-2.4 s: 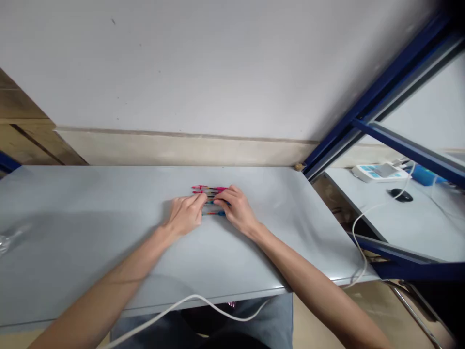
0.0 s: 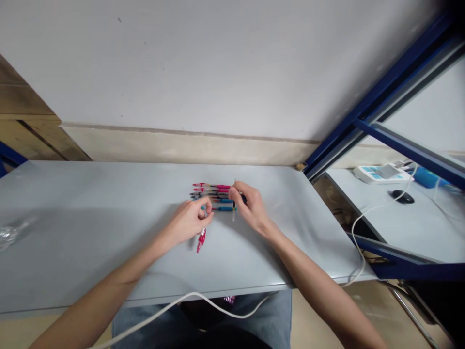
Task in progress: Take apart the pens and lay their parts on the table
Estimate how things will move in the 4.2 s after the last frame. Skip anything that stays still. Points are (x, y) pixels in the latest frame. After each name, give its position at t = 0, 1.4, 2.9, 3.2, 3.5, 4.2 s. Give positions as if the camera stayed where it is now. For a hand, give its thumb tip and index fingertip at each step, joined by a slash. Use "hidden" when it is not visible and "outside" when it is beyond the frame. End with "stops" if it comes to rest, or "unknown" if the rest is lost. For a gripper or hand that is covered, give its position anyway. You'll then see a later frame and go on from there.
black ink refill: (234, 204) (227, 231) (211, 236) stops
clear pen barrel with blue clip: (198, 201) (198, 201) (205, 202) stops
left hand: (213, 214)/(210, 217) (205, 216)/(208, 217) (194, 208)/(205, 209) (196, 210)/(206, 210) (199, 209)/(206, 210) (209, 204)/(208, 205)
right hand: (231, 189)/(233, 202) (229, 212)/(227, 220) (217, 203)/(214, 201) (214, 205)/(211, 200) (212, 208)/(208, 203) (223, 204)/(212, 204)

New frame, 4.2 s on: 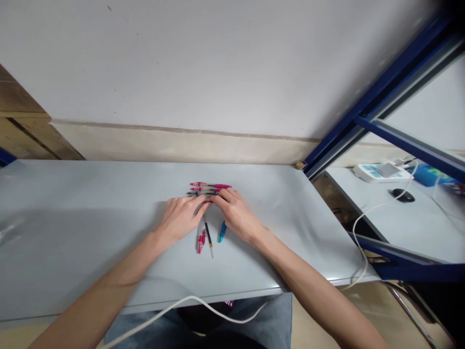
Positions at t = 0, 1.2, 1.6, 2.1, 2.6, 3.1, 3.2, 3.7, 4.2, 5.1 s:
clear pen barrel with blue clip: (201, 204) (190, 227) (190, 230) (190, 230) (191, 233) (191, 234) (191, 235) (188, 235) (187, 241) (181, 237)
blue pen grip section: hidden (220, 222) (221, 223) (224, 215) (233, 233) (228, 236) (226, 230) stops
red ink refill: (208, 202) (201, 193) (202, 198) (203, 197) (206, 199) (208, 197) (209, 197) (229, 204) (213, 232) (213, 232)
left hand: (207, 203)/(205, 205) (206, 202)/(202, 208) (206, 204)/(202, 211) (207, 205)/(203, 210) (208, 206)/(204, 213) (210, 207)/(205, 214) (210, 208)/(205, 214) (206, 211)/(202, 210) (202, 216)/(196, 218) (203, 200)/(206, 203)
right hand: (220, 203)/(210, 204) (204, 226)/(203, 226) (208, 228)/(202, 232) (212, 217)/(209, 220) (232, 213)/(230, 218) (218, 221)/(221, 221) (214, 214)/(217, 212) (232, 183)/(233, 195) (219, 200)/(219, 201) (215, 197)/(215, 204)

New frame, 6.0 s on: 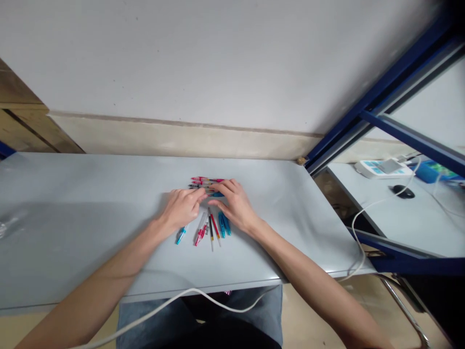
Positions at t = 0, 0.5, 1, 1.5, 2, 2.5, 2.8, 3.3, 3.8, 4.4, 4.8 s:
clear pen barrel with blue clip: (203, 195) (203, 192) (195, 190) (194, 194) (195, 202) (194, 204) (184, 211) (195, 198) (188, 195) (183, 226) (186, 229)
blue pen grip section: (217, 195) (219, 201) (220, 207) (221, 214) (222, 219) (227, 203) (239, 196) (232, 219) stops
red ink refill: hidden (212, 191) (208, 188) (206, 185) (211, 194) (212, 192) (209, 183) (214, 183) (223, 202) (218, 220) (219, 226)
left hand: (200, 196)/(201, 203) (196, 193)/(208, 192) (198, 187)/(198, 194) (198, 190)/(197, 200) (207, 197)/(197, 209) (209, 196)/(201, 209) (205, 188)/(198, 203) (209, 188)/(202, 202) (202, 191)/(204, 191) (199, 205)/(195, 207) (203, 205)/(196, 208)
right hand: (212, 197)/(209, 195) (224, 193)/(211, 193) (228, 184)/(224, 188) (208, 216)/(205, 217) (208, 228)/(206, 232) (217, 206)/(213, 209) (235, 193)/(233, 200) (220, 193)/(217, 192) (230, 181)/(227, 197) (216, 202)/(227, 211) (213, 207)/(226, 216)

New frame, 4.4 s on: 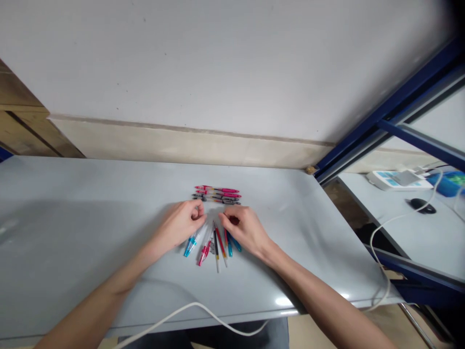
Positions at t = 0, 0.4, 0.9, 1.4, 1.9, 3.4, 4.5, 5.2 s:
clear pen barrel with black clip: (200, 201) (200, 201) (200, 201) (203, 204) (209, 202) (209, 196) (208, 195) (198, 193)
black pen grip section: (231, 203) (231, 203) (233, 204) (231, 203) (226, 202) (225, 196) (229, 197) (237, 196)
left hand: (203, 217)/(199, 219) (207, 218)/(200, 221) (211, 217)/(200, 221) (209, 213)/(205, 218) (207, 203)/(216, 197) (211, 197)/(210, 202) (206, 197)/(211, 199) (200, 192)/(199, 196)
right hand: (222, 215)/(235, 227) (219, 220)/(233, 231) (230, 206)/(228, 205) (233, 203)/(231, 203) (230, 199)/(226, 206) (224, 202)/(219, 194) (228, 198)/(220, 196) (234, 193)/(229, 196)

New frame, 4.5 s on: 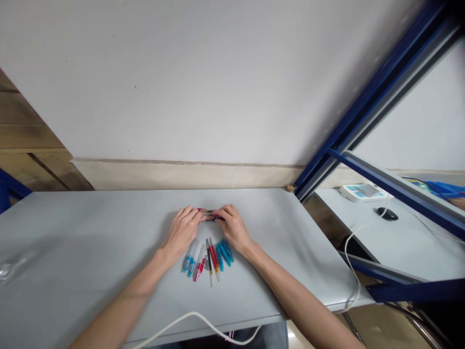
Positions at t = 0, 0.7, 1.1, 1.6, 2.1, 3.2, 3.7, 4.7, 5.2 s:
clear pen barrel with black clip: (202, 217) (193, 216) stops
black pen grip section: (219, 218) (225, 216) (224, 230) hidden hidden hidden hidden hidden hidden
left hand: (201, 219)/(204, 220) (195, 215)/(195, 219) stops
right hand: (219, 218)/(212, 217) (223, 214)/(219, 217) (216, 223)/(216, 229) (207, 236)/(209, 238) (215, 237)/(216, 245) (209, 245)/(215, 246) (208, 240)/(213, 242) (203, 260)/(203, 265) (205, 255)/(203, 258)

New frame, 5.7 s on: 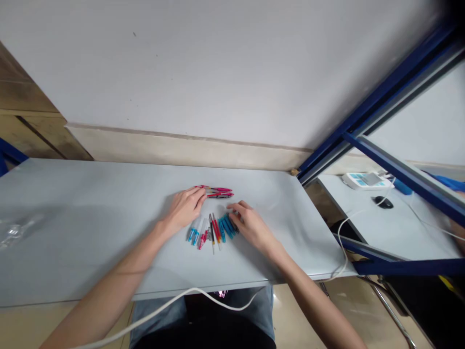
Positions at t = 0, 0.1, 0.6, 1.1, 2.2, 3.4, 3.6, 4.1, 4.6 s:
clear pen barrel with black clip: (202, 195) (202, 195) (203, 191) (202, 195) (181, 219) (181, 239) stops
red ink refill: (214, 192) (215, 192) (221, 188) (222, 213) (219, 229) stops
left hand: (205, 196)/(206, 201) (206, 196)/(207, 200) (208, 194)/(213, 195) (207, 195)/(213, 193) (192, 202)/(192, 203) (203, 196)/(213, 195) (200, 197)/(210, 197) (202, 198)/(210, 201) (203, 202)/(212, 203)
right hand: (232, 214)/(226, 209) (225, 206)/(223, 197) (235, 181)/(231, 185) (221, 194)/(223, 206) (221, 202)/(220, 206) (221, 193)/(215, 195) (222, 195)/(215, 193) (221, 194)/(214, 196) (217, 198)/(213, 199)

